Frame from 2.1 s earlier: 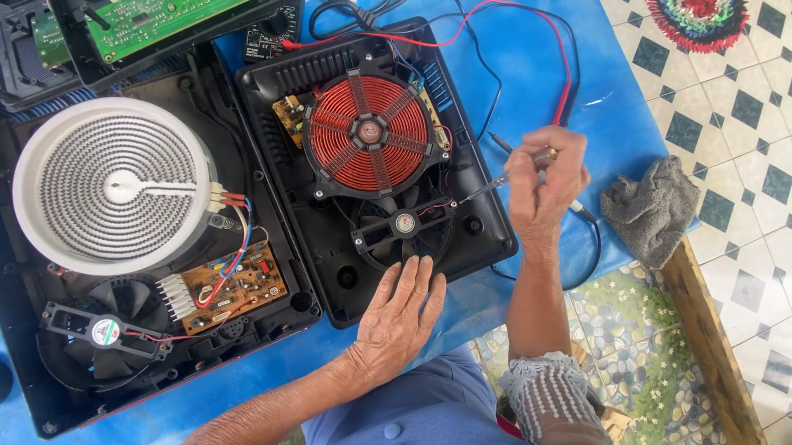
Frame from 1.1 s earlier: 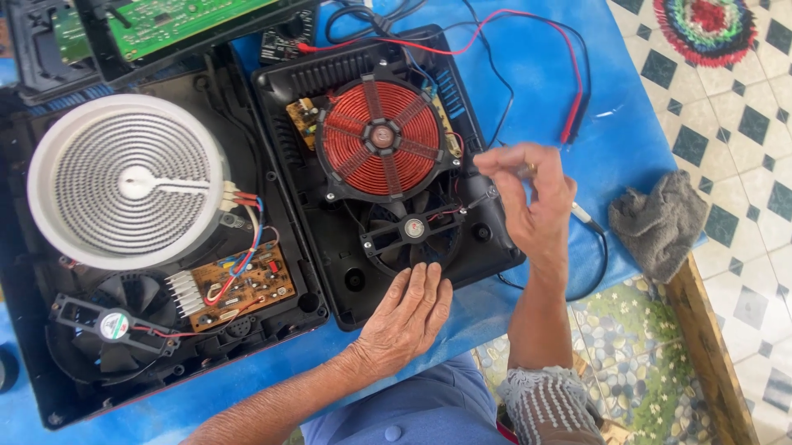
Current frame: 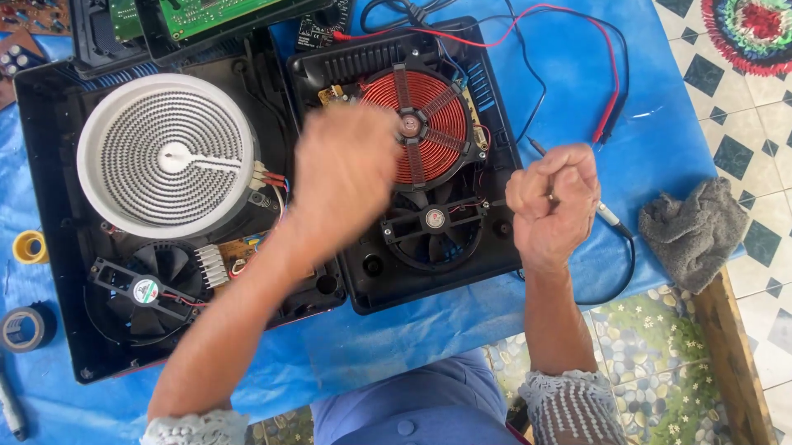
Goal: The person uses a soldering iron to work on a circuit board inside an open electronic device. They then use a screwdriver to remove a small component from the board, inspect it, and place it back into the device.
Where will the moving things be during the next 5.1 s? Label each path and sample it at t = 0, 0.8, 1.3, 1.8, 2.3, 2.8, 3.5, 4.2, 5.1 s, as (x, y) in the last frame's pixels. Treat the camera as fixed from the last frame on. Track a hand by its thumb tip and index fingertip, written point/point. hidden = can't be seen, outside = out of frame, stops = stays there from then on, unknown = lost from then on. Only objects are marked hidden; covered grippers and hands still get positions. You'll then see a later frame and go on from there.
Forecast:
clear-handled tester screwdriver: (520, 200) (492, 212) (528, 221) (468, 220) (470, 226) (465, 227) (480, 216) stops
small circuit board with yellow transformer: (332, 98) (323, 86) (405, 174) (429, 193) (425, 199) (414, 196) stops
left hand: (386, 145)/(388, 132) (313, 76)/(310, 69) (392, 178)/(386, 127) (419, 220)/(421, 175) (430, 230)/(437, 179) (415, 224)/(424, 185) (403, 209)/(409, 175) (407, 220)/(412, 186) (409, 220)/(411, 185)
right hand: (567, 168)/(547, 174) (515, 207)/(487, 216) (500, 206)/(501, 204) (419, 202)/(436, 176) (418, 214)/(430, 194) (418, 217)/(426, 193) (413, 225)/(422, 189) (424, 231)/(416, 217) (423, 228)/(416, 212)

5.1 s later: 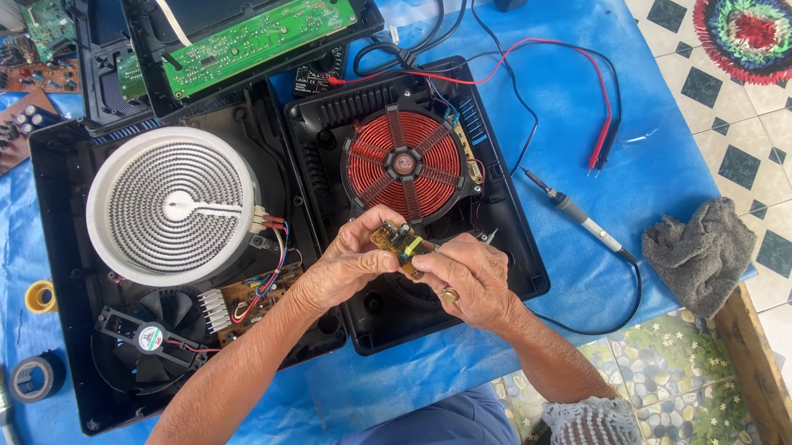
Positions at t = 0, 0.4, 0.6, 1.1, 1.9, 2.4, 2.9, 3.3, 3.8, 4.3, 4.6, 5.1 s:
clear-handled tester screwdriver: (474, 262) (474, 256) (473, 254) (471, 270) (461, 273) (457, 274) (451, 264) (478, 263) (485, 227) (478, 218) (473, 216) (458, 221)
small circuit board with yellow transformer: (406, 246) (405, 243) (405, 242) (407, 240) (405, 244) (405, 238) (404, 240) (405, 239) (396, 229) (393, 223) (391, 220) (382, 212)
left hand: (408, 262)/(409, 226) (412, 260)/(408, 222) (414, 259)/(407, 220) (396, 239)/(416, 207) (405, 243)/(421, 204) (398, 235)/(415, 204) (407, 242)/(416, 205) (396, 240)/(416, 207) (382, 228)/(410, 201) (375, 222)/(403, 203) (373, 219)/(399, 204) (368, 212)/(383, 197)
right hand: (421, 271)/(414, 256) (421, 265)/(418, 250) (422, 263)/(420, 250) (418, 263)/(428, 232) (421, 260)/(421, 245) (419, 255)/(412, 246) (414, 256)/(414, 249) (446, 265)/(439, 243) (526, 256)/(510, 237) (549, 221)/(521, 213) (538, 217)/(511, 209) (462, 224)/(468, 207)

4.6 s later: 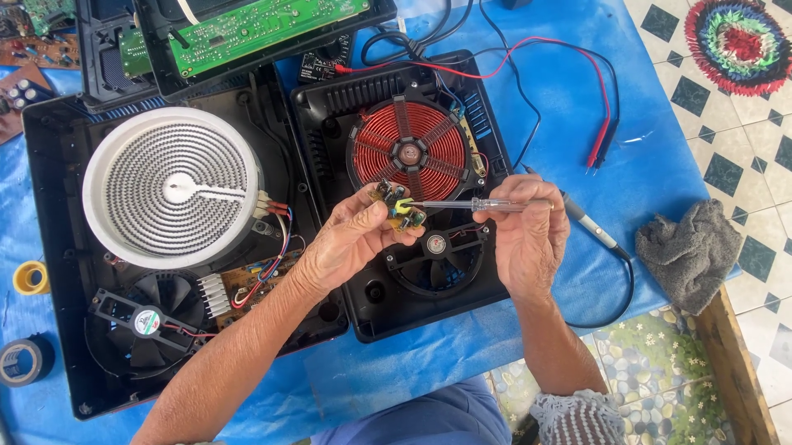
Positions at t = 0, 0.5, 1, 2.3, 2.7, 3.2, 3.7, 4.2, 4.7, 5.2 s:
clear-handled tester screwdriver: (480, 205) (465, 210) (465, 212) (457, 212) (452, 214) (478, 202) (466, 213) (461, 216) (459, 215) (445, 217)
small circuit board with yellow transformer: (398, 206) (389, 199) (390, 199) (390, 199) (386, 196) (378, 185) (394, 201) (396, 201) (395, 198) (390, 197)
left hand: (381, 205)/(406, 192) (375, 199)/(391, 184) (377, 199)/(393, 180) (376, 200)/(398, 180) (371, 197)/(393, 180) (383, 202)/(374, 158) (410, 218)/(392, 179) (406, 218)/(391, 179) (406, 217)/(395, 178) (401, 212)/(390, 178)
right hand: (546, 206)/(517, 199) (469, 212)/(475, 196) (471, 213)/(473, 202) (466, 217)/(465, 204) (460, 222)/(456, 207) (484, 209)/(483, 194) (469, 215)/(472, 204) (460, 218)/(461, 209) (461, 218)/(462, 206) (453, 223)/(453, 212)

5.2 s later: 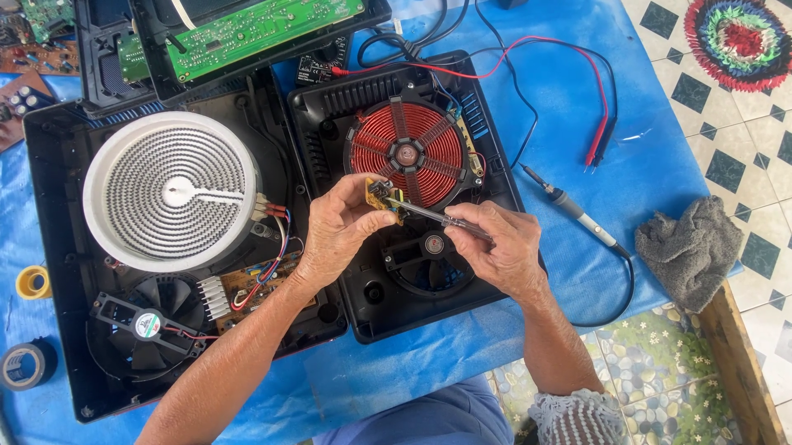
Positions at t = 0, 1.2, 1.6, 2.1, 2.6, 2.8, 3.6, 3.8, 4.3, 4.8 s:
clear-handled tester screwdriver: (442, 219) (419, 228) (413, 228) (411, 228) (410, 222) (412, 227) stops
left hand: (398, 214)/(386, 181) (402, 215)/(371, 187) (395, 210)/(368, 186) (392, 211)/(369, 189) (394, 210)/(368, 187) (394, 211)/(370, 187) (395, 213)/(370, 188) (395, 211)/(370, 186) (363, 205)/(359, 155) (365, 189)/(384, 183)
right hand: (449, 224)/(449, 213) (424, 237)/(428, 224) (422, 239)/(421, 226) (427, 235)/(417, 232) (411, 236)/(417, 215) (412, 240)/(413, 223) (414, 237)/(408, 229) (416, 236)/(410, 228) (415, 236)/(416, 220) (419, 235)/(422, 220)

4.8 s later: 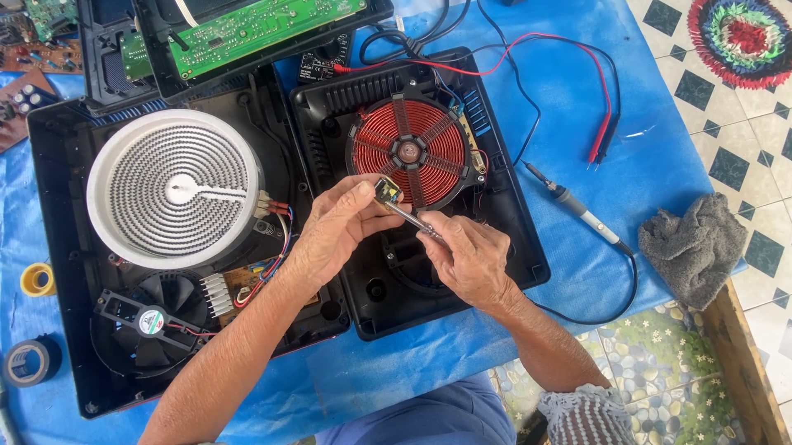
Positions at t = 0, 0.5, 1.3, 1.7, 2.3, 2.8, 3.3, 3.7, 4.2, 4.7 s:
clear-handled tester screwdriver: (421, 225) (427, 230) (427, 229) (430, 233) (411, 223) (408, 212) (492, 185) (492, 164) (534, 154) (543, 155)
small circuit board with yellow transformer: (387, 193) (390, 190) (391, 191) (373, 181) (377, 189) (378, 191) (297, 143) (284, 138) (323, 168) (346, 190)
left hand: (368, 185)/(387, 180) (380, 198)/(395, 170) (370, 195)/(394, 171) (338, 176)/(389, 170) (341, 179)/(394, 173) (346, 183)/(395, 170) (243, 146)/(311, 118) (238, 141)/(294, 114) (262, 147)/(353, 134) (298, 157)/(383, 166)
right hand: (422, 231)/(424, 216) (421, 235)/(419, 222) (423, 234)/(416, 221) (431, 248)/(430, 233) (413, 235)/(417, 222) (416, 228)/(406, 221) (495, 206)/(480, 194) (486, 184)/(484, 168) (533, 162)/(538, 156) (541, 162)/(545, 153)

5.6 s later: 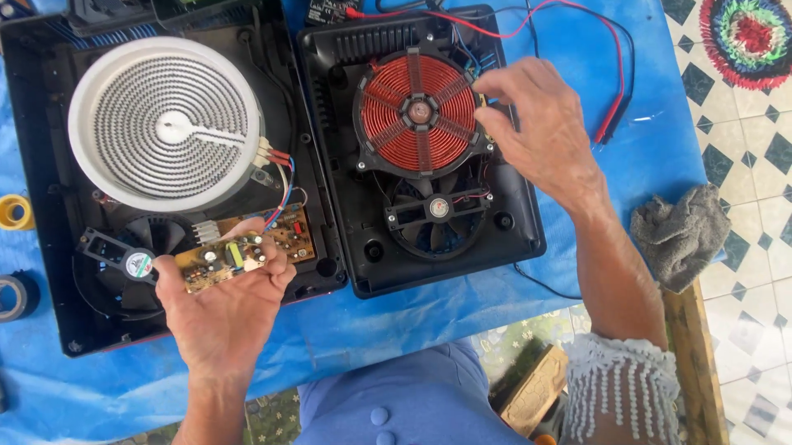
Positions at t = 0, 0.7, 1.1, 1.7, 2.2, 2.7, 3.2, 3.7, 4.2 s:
small circuit board with yellow transformer: (223, 261) (276, 253) (288, 247) (277, 248) (277, 245) (274, 249) (283, 152) (204, 147) (233, 96)
left hand: (158, 258)/(258, 223) (224, 257)/(307, 224) (237, 245)/(317, 220) (226, 245)/(309, 219) (225, 247)/(304, 210) (232, 251)/(285, 209) (270, 248)/(328, 223) (318, 277)/(345, 250) (318, 274)/(341, 250)
right hand: (486, 106)/(481, 94) (471, 114)/(478, 93) (464, 78)/(470, 59) (444, 56)/(443, 57) (361, 153)/(356, 126) (297, 264)/(267, 224) (294, 179)/(279, 139) (224, 165)/(225, 135) (243, 125)/(247, 90)

